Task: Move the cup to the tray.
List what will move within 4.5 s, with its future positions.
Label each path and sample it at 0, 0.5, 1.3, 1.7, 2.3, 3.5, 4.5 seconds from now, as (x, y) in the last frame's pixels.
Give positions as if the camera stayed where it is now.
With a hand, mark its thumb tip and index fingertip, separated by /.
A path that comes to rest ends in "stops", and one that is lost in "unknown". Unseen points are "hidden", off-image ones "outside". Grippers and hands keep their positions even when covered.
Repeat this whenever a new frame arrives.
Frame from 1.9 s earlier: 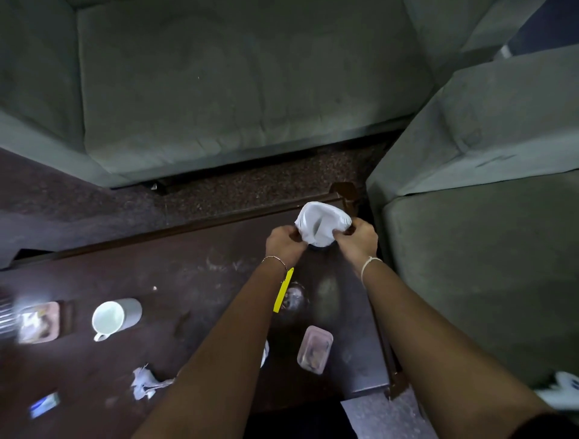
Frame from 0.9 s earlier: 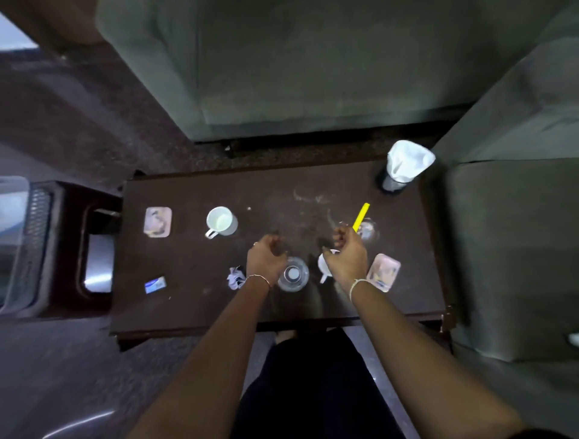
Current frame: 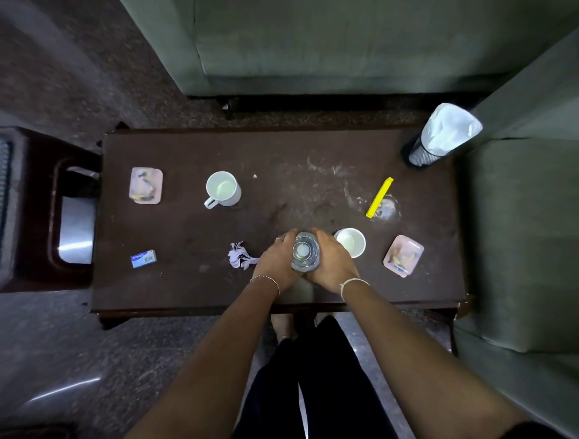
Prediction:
clear drinking glass: (305, 252) (295, 210) stops
white mug: (223, 189) (223, 189) (225, 188) (229, 187) (250, 249) (279, 276) outside
white mug: (350, 243) (350, 243) (350, 243) (350, 243) (350, 243) (349, 244) outside
left hand: (304, 266)/(299, 232) (298, 222)/(290, 193) (229, 203)/(205, 175) (238, 197)/(215, 175) (275, 257)/(232, 238) (313, 291)/(266, 271) outside
right hand: (299, 268)/(306, 235) (291, 230)/(299, 193) (249, 195)/(244, 170) (246, 192)/(237, 171) (311, 235)/(335, 208) (334, 267)/(363, 232) outside

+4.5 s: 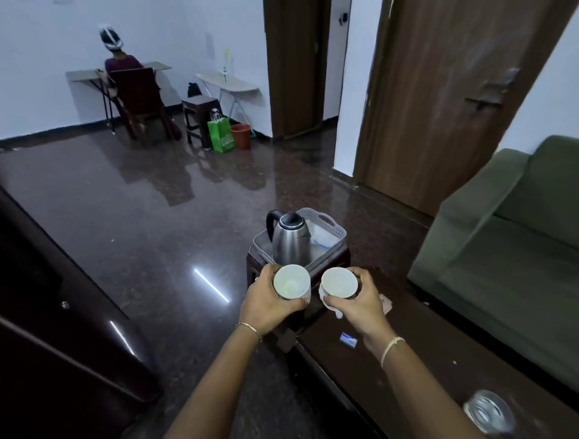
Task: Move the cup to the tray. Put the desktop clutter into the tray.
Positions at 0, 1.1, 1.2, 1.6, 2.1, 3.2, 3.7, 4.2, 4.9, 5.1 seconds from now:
white mug: (291, 282) (291, 179) (293, 180) (299, 201) (300, 227) stops
white mug: (338, 285) (319, 193) (320, 193) (315, 212) (315, 237) stops
small pink box: (386, 303) (386, 303) (386, 303) (386, 303) (386, 303) (386, 303) (386, 303) (379, 300) (358, 289) (345, 291)
left hand: (309, 303)/(289, 272) (296, 186)/(288, 176) (298, 187)/(291, 176) (299, 208)/(298, 197) (296, 232)/(301, 223) (330, 223)/(337, 219) (359, 280)/(363, 277) (356, 297)/(358, 291) (356, 290)/(355, 290) (345, 292)/(343, 294)
right hand: (324, 299)/(343, 275) (309, 200)/(321, 189) (310, 198)/(323, 189) (307, 217)/(318, 209) (308, 241)/(318, 233) (338, 251)/(349, 244) (374, 310)/(390, 300) (370, 301)/(391, 299) (371, 302)/(366, 311) (346, 345)/(351, 332)

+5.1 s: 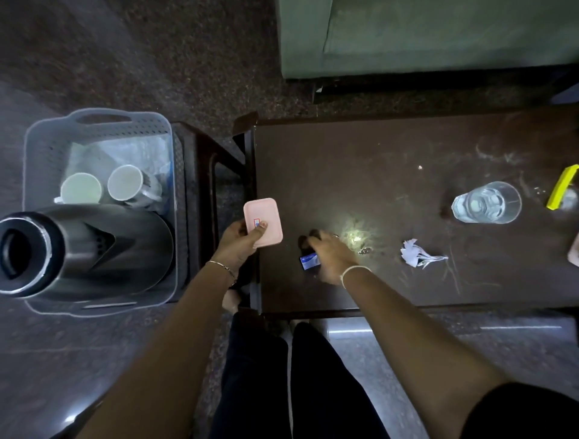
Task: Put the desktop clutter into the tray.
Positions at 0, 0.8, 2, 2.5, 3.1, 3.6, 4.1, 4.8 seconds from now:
small pink box: (263, 222) (219, 177) (63, 148) (73, 157) (74, 155) (62, 159) stops
small blue and white packet: (309, 261) (284, 178) (121, 147) (143, 145) (163, 175) (163, 182) (163, 182) hidden
left hand: (264, 224)/(263, 223) (214, 176)/(222, 175) (42, 146)/(39, 142) (41, 164)/(49, 137) (55, 169)/(62, 146) (65, 143)/(64, 126) (257, 189)/(264, 176) outside
right hand: (319, 274)/(308, 247) (276, 180)/(280, 162) (102, 145)/(117, 138) (129, 138)/(138, 126) (150, 162)/(161, 164) (149, 159)/(155, 159) (316, 222)/(315, 205) outside

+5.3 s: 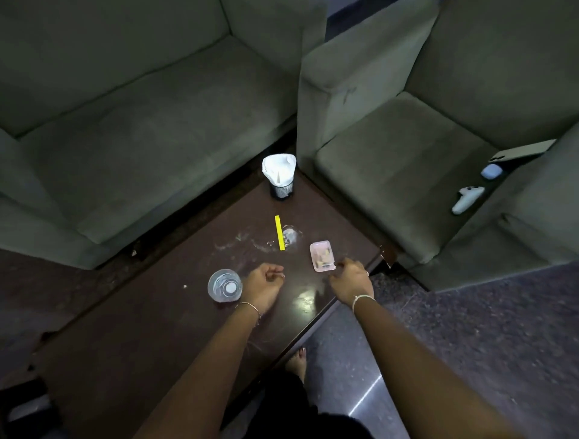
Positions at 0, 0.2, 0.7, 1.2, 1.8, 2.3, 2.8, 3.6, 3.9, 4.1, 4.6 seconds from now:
small pink box: (322, 256) (322, 256) (321, 251) (293, 243) (261, 254) (253, 253) (187, 296) outside outside outside outside
yellow sachet strip: (280, 233) (280, 233) (280, 233) (280, 233) (279, 232) (274, 233) (228, 253) outside outside outside outside
left hand: (280, 278)/(282, 272) (285, 269)/(285, 263) (288, 265)/(288, 260) (294, 247)/(303, 250) (262, 256)/(263, 255) (254, 255)/(258, 255) (183, 300)/(193, 295) outside outside outside outside
right hand: (332, 276)/(337, 266) (321, 274)/(338, 260) (312, 264)/(334, 248) (307, 239)/(299, 244) (290, 247)/(275, 240) (285, 237)/(282, 236) (242, 267)/(238, 257) outside outside outside outside

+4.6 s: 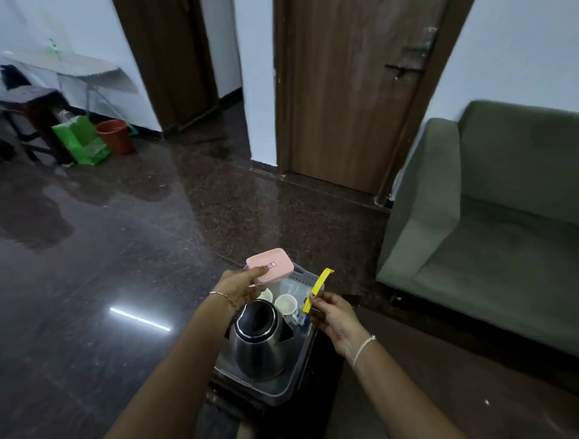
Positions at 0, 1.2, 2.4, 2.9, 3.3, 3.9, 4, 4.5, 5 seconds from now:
small pink box: (270, 266) (283, 280) stops
yellow sachet strip: (317, 289) (310, 305) (303, 325) stops
crumpled paper scrap: outside outside outside outside outside outside outside (418, 376) (321, 283)
left hand: (268, 271)/(263, 275) (277, 275)/(273, 273) (330, 291)/(333, 289) (415, 394)/(414, 389) outside outside outside (419, 376)/(416, 375) (317, 283)/(320, 284)
right hand: (309, 298)/(310, 295) (303, 308)/(315, 291) (357, 325)/(359, 318) outside outside outside outside (421, 380)/(413, 380) (323, 294)/(325, 292)

